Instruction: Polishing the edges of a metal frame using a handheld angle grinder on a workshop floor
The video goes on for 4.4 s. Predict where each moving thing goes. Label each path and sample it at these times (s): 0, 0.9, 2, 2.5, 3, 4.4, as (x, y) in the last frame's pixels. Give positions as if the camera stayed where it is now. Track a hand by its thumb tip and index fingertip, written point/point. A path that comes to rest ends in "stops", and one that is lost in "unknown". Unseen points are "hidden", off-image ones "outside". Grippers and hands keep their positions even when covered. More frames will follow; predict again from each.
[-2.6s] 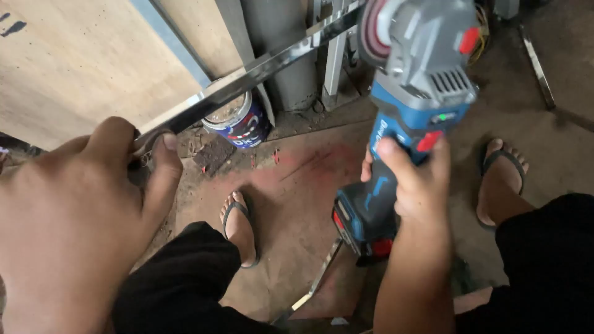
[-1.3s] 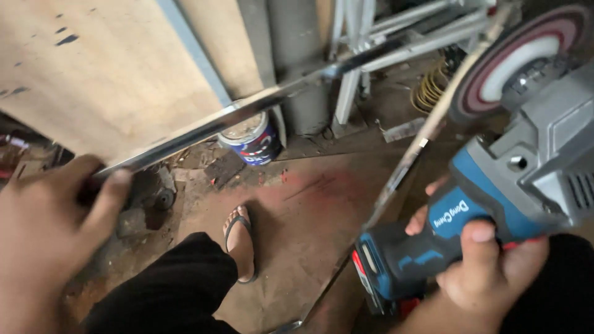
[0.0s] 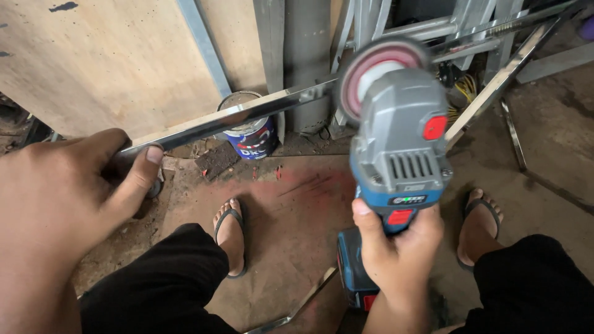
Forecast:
blue and grey cordless angle grinder: (394, 176) (374, 180) (387, 181) (289, 205) (331, 193) (556, 251)
shiny square-tube metal frame: (292, 98) (286, 99) (278, 102) (318, 86) (249, 109) (299, 83)
left hand: (151, 149)/(102, 185) (155, 149)/(108, 183) (159, 144)/(105, 186) (157, 144)/(107, 182) (176, 149)/(116, 172) (167, 139)/(123, 159)
right hand: (363, 203)/(389, 184) (334, 208)/(389, 174) (348, 201)/(383, 184) (267, 241)/(314, 192) (292, 225)/(334, 203) outside/(517, 184)

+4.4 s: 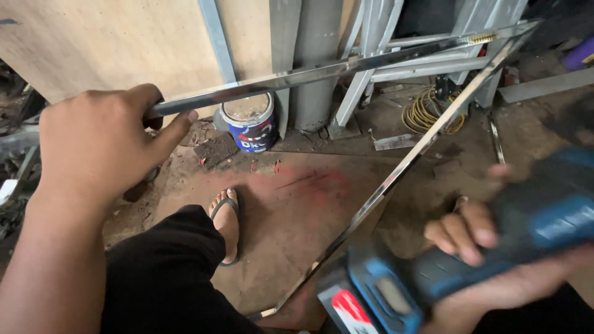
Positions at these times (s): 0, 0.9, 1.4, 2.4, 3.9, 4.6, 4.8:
blue and grey cordless angle grinder: (529, 227) (437, 182) (415, 158) (400, 156) (373, 158) (390, 155) (374, 158)
shiny square-tube metal frame: (311, 74) (321, 77) (317, 83) (306, 85) (291, 86) (299, 82) (287, 83)
left hand: (182, 115)/(138, 129) (183, 125)/(134, 132) (176, 133)/(129, 136) (155, 122)/(131, 138) (152, 119)/(126, 141) (154, 116)/(130, 131) (153, 115)/(126, 136)
right hand: (590, 257)/(501, 172) (389, 213)/(387, 171) (362, 189)/(377, 169) (346, 185)/(353, 193) (329, 195)/(349, 190) (343, 186)/(358, 183) (333, 192)/(346, 191)

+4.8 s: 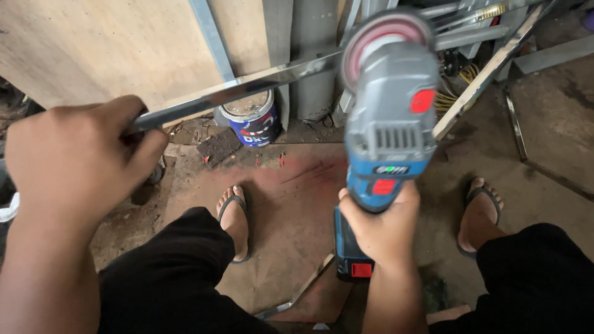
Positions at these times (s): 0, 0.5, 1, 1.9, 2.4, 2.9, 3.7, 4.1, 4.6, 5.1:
blue and grey cordless angle grinder: (387, 150) (376, 157) (380, 155) (321, 174) (423, 146) (422, 158) (387, 158) (369, 163) (365, 161) (351, 169)
shiny square-tube metal frame: (288, 74) (287, 77) (283, 77) (244, 91) (270, 89) (262, 88) (257, 88) (254, 88) (253, 85) (249, 88)
left hand: (148, 120)/(122, 144) (147, 122)/(122, 144) (151, 125)/(122, 144) (154, 122)/(126, 141) (222, 103)/(177, 119) (219, 113)/(198, 90) (218, 113)/(178, 117) (229, 107)/(177, 122) (200, 102)/(173, 114) (191, 106)/(169, 116)
right hand: (344, 190)/(358, 187) (335, 194)/(348, 193) (336, 191)/(348, 195) (296, 214)/(311, 199) (359, 188)/(363, 204) (349, 200)/(359, 214) (328, 202)/(339, 210) (315, 208)/(330, 208) (308, 208)/(327, 203) (297, 213)/(315, 204)

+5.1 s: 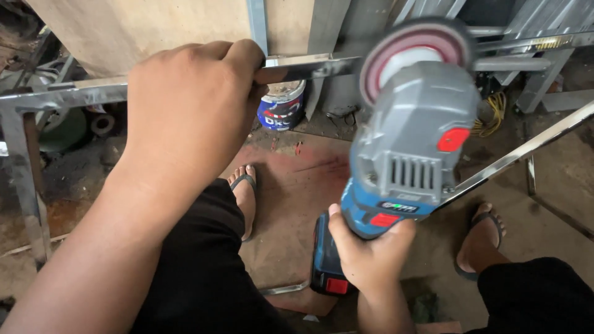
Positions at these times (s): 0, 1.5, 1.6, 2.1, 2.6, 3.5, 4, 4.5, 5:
blue and grey cordless angle grinder: (401, 172) (471, 170) (470, 168) (448, 166) (434, 168) (425, 169) (386, 174) (435, 178) (510, 161)
shiny square-tube metal frame: (320, 68) (329, 64) (332, 64) (335, 62) (331, 61) (325, 61) (319, 61) (324, 63) (348, 63)
left hand: (255, 75)/(232, 80) (279, 73)/(234, 83) (280, 72)/(232, 85) (280, 71)/(233, 83) (281, 70)/(233, 81) (283, 70)/(236, 80) (270, 65)/(237, 79) (270, 74)/(240, 81) (259, 84)/(234, 83)
right hand: (335, 205)/(355, 200) (390, 201)/(438, 187) (396, 198)/(448, 183) (379, 197)/(427, 179) (371, 201)/(416, 177) (364, 201)/(405, 181) (339, 211)/(377, 185) (353, 229)/(370, 224) (497, 209)/(444, 202)

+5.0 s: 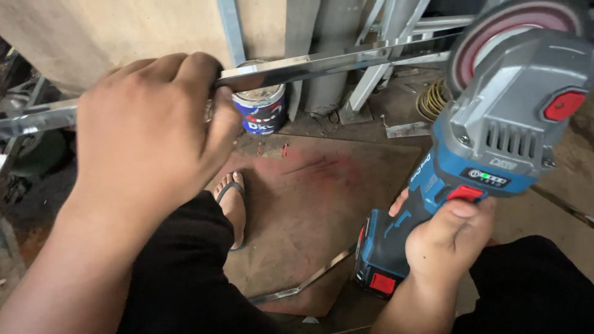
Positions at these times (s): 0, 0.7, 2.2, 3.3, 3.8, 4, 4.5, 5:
blue and grey cordless angle grinder: (478, 153) (478, 156) (427, 160) (326, 178) (490, 155) (503, 150) (463, 146) (419, 149)
shiny square-tube metal frame: (311, 67) (333, 60) (318, 62) (376, 48) (331, 64) (333, 65) (336, 60) (329, 57)
left hand: (221, 96)/(196, 97) (211, 95)/(192, 96) (215, 103)/(190, 97) (209, 101)/(212, 59) (218, 107)/(191, 97) (217, 106)/(192, 101) (220, 108)/(190, 98) (217, 107)/(191, 93)
right hand: (467, 203)/(422, 197) (466, 193)/(405, 208) (415, 209)/(378, 202) (340, 233)/(344, 180) (480, 198)/(425, 197) (495, 187)/(456, 183) (450, 189)/(425, 174) (408, 195)/(392, 175)

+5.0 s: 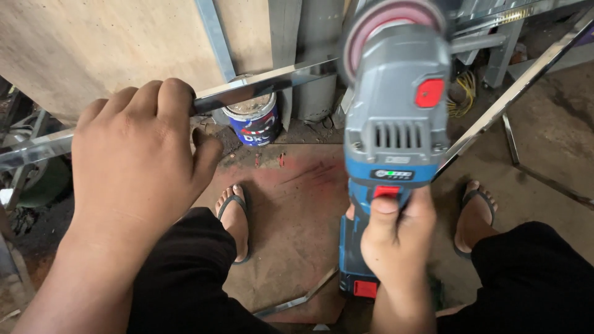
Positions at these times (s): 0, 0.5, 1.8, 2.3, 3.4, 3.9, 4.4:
blue and grey cordless angle grinder: (394, 153) (341, 161) (508, 144) (488, 148) (456, 152) (490, 153) (504, 144)
shiny square-tube metal frame: (302, 72) (276, 79) (349, 73) (346, 72) (343, 69) (348, 69) (353, 69)
left hand: (198, 130)/(172, 119) (199, 129)/(173, 118) (179, 128)/(169, 128) (187, 131)/(173, 122) (192, 136)/(174, 122) (195, 137)/(170, 130) (190, 136)/(170, 131)
right hand: (384, 200)/(374, 180) (342, 213)/(350, 175) (457, 163)/(456, 176) (438, 167)/(442, 178) (412, 179)/(432, 170) (437, 176)/(446, 180) (457, 162)/(471, 166)

